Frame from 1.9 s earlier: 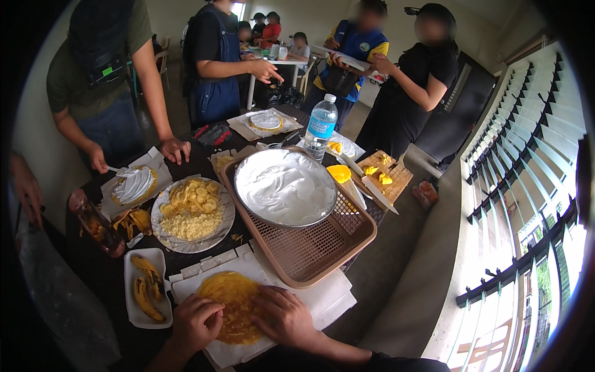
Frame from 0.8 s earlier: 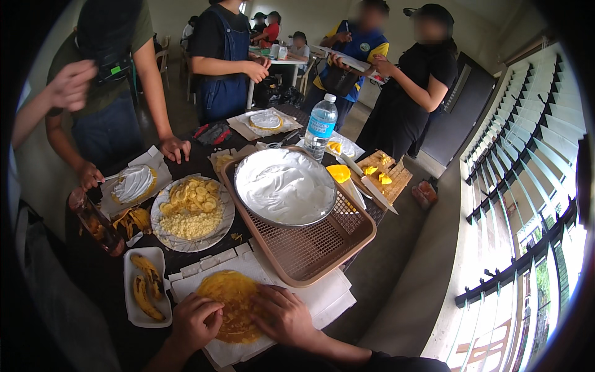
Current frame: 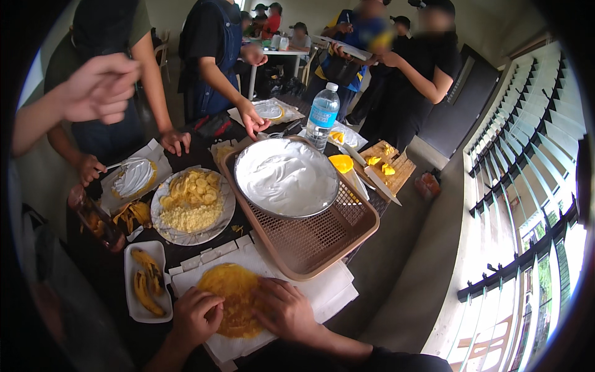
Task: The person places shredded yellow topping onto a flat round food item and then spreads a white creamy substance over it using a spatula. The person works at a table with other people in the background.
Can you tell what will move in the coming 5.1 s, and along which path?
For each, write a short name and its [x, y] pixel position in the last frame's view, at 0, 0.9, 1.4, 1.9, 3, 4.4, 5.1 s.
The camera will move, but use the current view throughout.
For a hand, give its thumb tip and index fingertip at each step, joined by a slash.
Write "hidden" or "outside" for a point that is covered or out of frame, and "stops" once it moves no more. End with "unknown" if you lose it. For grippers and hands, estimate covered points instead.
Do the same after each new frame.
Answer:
right hand: [256, 311]/[255, 291] [261, 309]/[260, 286] [260, 310]/[260, 290] [253, 314]/[253, 291] [259, 311]/[258, 291] [256, 307]/[259, 280] [256, 310]/[258, 289]

